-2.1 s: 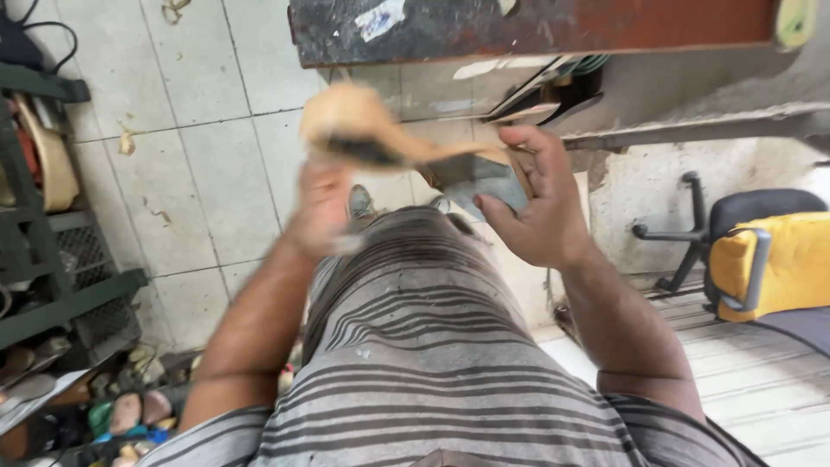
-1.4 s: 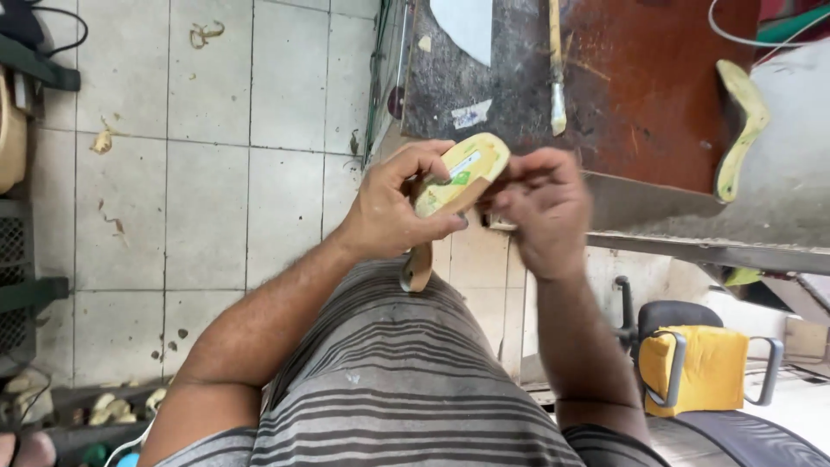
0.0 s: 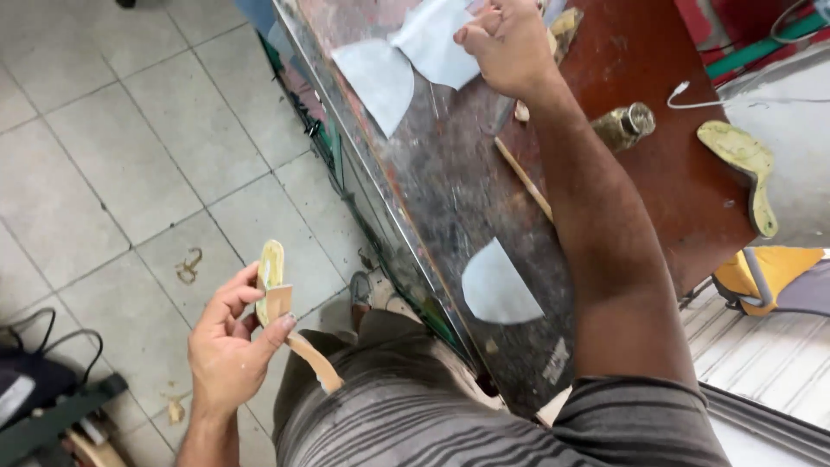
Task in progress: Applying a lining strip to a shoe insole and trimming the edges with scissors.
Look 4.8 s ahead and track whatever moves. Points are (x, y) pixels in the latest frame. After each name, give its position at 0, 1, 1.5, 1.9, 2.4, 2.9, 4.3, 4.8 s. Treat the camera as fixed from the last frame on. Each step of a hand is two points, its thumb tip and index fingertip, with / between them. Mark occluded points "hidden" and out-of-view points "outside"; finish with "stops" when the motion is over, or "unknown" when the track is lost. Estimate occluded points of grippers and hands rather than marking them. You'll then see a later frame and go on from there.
shoe insole with tan lining strip: (283, 318) (69, 153) (147, 206) (242, 273) (245, 346) outside outside outside
red-handled scissors: hidden (543, 88) (497, 120) (438, 161) (295, 262) outside (165, 445) (223, 396)
left hand: (288, 322)/(265, 300) (85, 150)/(54, 129) (129, 163)/(124, 138) (229, 246)/(229, 207) (273, 336)/(250, 292) outside/(121, 420) outside/(156, 425) (144, 444)/(229, 399)
right hand: (462, 28)/(502, 51) (565, 138)/(562, 127) unknown

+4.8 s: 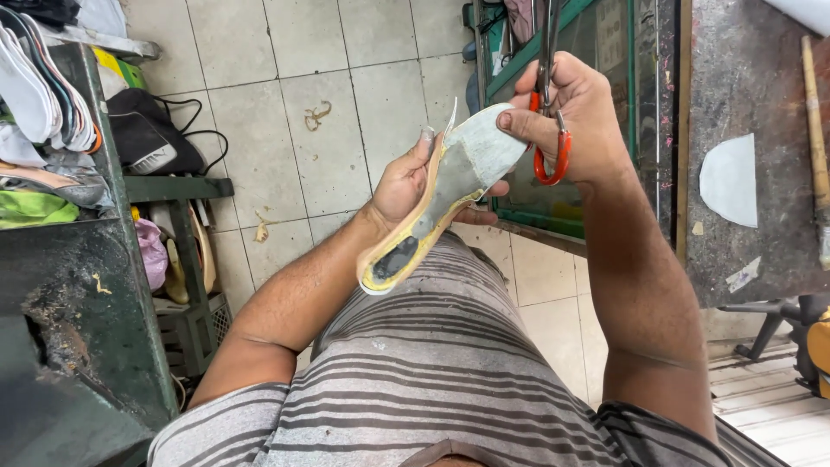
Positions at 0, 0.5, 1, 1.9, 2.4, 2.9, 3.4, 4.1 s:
shoe insole with tan lining strip: (444, 197) (459, 208) (464, 206) (463, 221) (459, 219) (465, 221) (457, 218) (457, 217)
red-handled scissors: (547, 104) (558, 127) (531, 213) (516, 197) (538, 226) (518, 236) (540, 223) (512, 222)
left hand: (427, 132)/(491, 141) (453, 175)/(467, 153) (486, 194)/(478, 140) (480, 197)/(483, 162) (451, 192)/(455, 168) (454, 196)/(461, 166) (432, 189)/(452, 159) (452, 191)/(459, 160)
right hand: (497, 118)/(522, 96) (523, 107)/(540, 93) (481, 205)/(507, 216) (468, 199)/(496, 196) (498, 238)/(538, 198) (479, 256)/(514, 216) (503, 242)/(542, 207) (482, 249)/(510, 210)

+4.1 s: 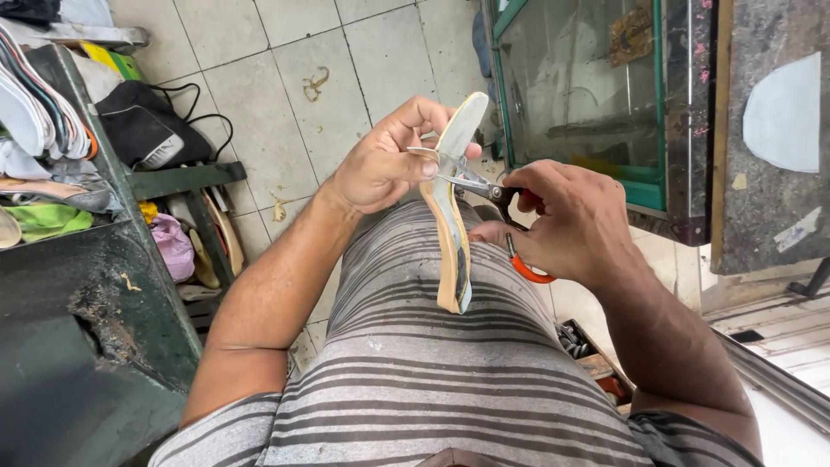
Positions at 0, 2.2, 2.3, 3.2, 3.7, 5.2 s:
shoe insole with tan lining strip: (445, 201) (442, 197) (445, 193) (411, 191) (410, 189) (419, 166)
red-handled scissors: (503, 205) hidden (761, 143) stops
left hand: (436, 172)/(441, 135) (440, 165)/(453, 118) (444, 167)/(458, 114) (417, 162)/(428, 130) (426, 169)/(431, 143) (421, 152)/(396, 149)

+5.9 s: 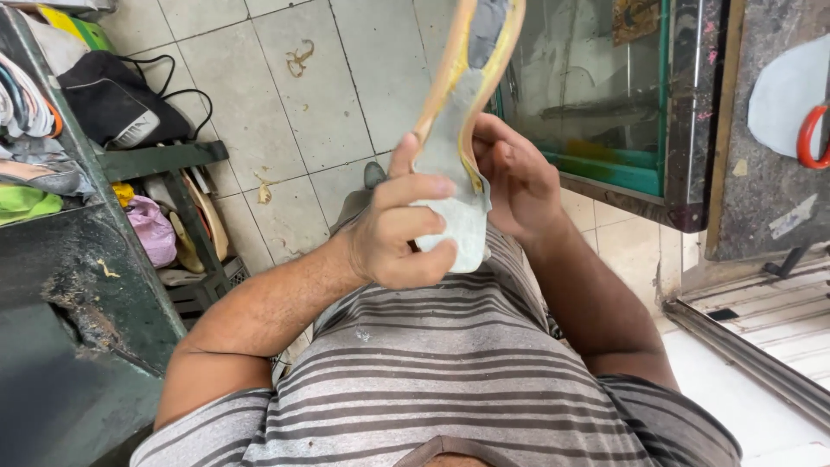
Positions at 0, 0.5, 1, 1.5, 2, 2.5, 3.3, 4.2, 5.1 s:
shoe insole with tan lining strip: (454, 130) (474, 142) (439, 144) (470, 137) (442, 188) (371, 125) (449, 102) (421, 103) (428, 125)
left hand: (463, 230)/(443, 250) (372, 142)/(391, 126) (469, 108)/(458, 58) (474, 173)/(479, 82) (431, 207)/(496, 158) (459, 170)/(491, 182) (525, 165)/(500, 176) (457, 105)/(504, 90) (413, 110)/(446, 123)
right hand: (495, 149)/(465, 135) (462, 155)/(462, 150) (433, 170)/(453, 138) (488, 148)/(526, 77) (493, 222)/(497, 110) (498, 226)/(476, 120) (509, 240)/(461, 172) (506, 187)/(510, 107) (442, 194)/(470, 164)

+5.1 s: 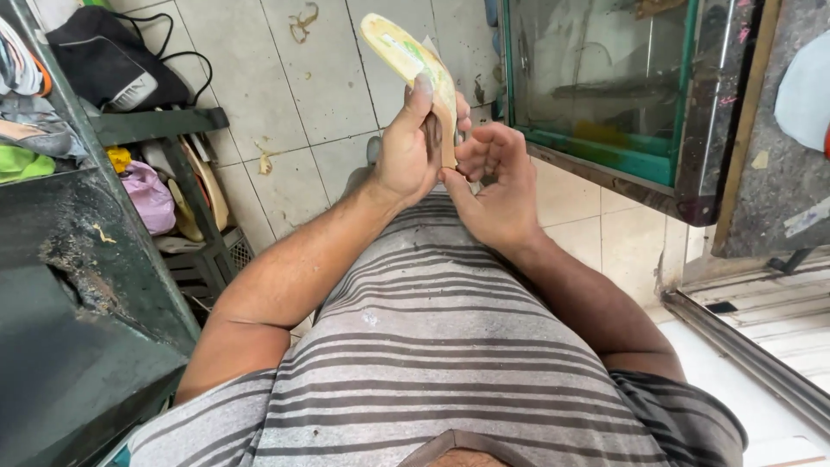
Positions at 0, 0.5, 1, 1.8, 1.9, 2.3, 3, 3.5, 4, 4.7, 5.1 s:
shoe insole with tan lining strip: (434, 93) (450, 112) (462, 127) (431, 124) (414, 98) (483, 101) (542, 74) (531, 99) (498, 126) (493, 132) (489, 127)
red-handled scissors: (826, 140) (826, 140) (826, 140) (826, 140) (826, 140) outside (748, 198) (563, 164) (527, 181) (529, 178) (665, 139)
left hand: (419, 77)/(454, 93) (436, 75)/(452, 94) (449, 50)/(513, 114) (404, 151)/(412, 72) (401, 125)/(408, 49) (457, 96)/(486, 26) (521, 84)/outside (516, 140)/(539, 25) (493, 146)/(509, 54) (491, 156)/(510, 66) (478, 137)/(491, 66)
right hand: (445, 170)/(477, 139) (455, 159)/(486, 152) (488, 140)/(488, 109) (462, 181)/(486, 120) (442, 183)/(470, 116) outside (706, 198)/(786, 133) (548, 176)/(569, 145) (522, 177)/(542, 145) (513, 184)/(532, 151) (669, 133)/(665, 111)

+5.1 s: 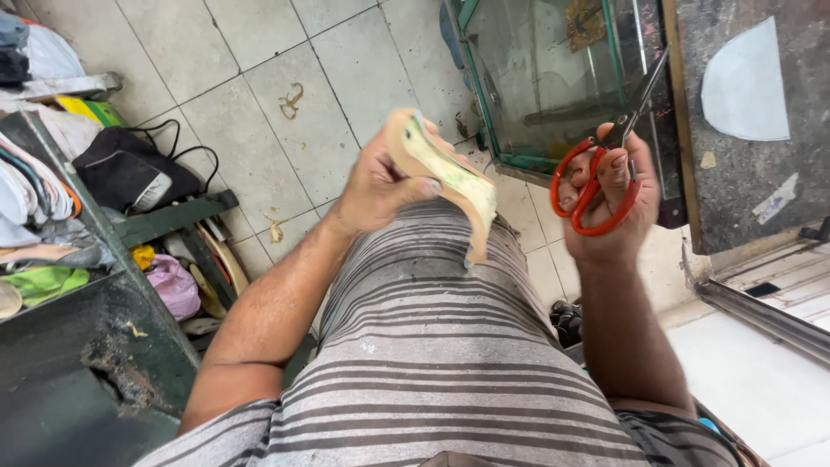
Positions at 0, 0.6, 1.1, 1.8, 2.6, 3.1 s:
shoe insole with tan lining strip: (450, 179) (450, 157) (472, 177) (482, 174) (472, 170) (472, 177)
red-handled scissors: (610, 158) (812, 68) stops
left hand: (441, 190)/(440, 128) (431, 169)/(439, 99) (459, 193)/(471, 124) (484, 189)/(490, 106) (470, 181)/(482, 100) (471, 184)/(477, 106)
right hand: (614, 151)/(607, 131) (648, 103)/(657, 96) (476, 165)/(498, 123) (507, 143)/(499, 128) (472, 109)/(484, 92) (486, 118)/(480, 125)

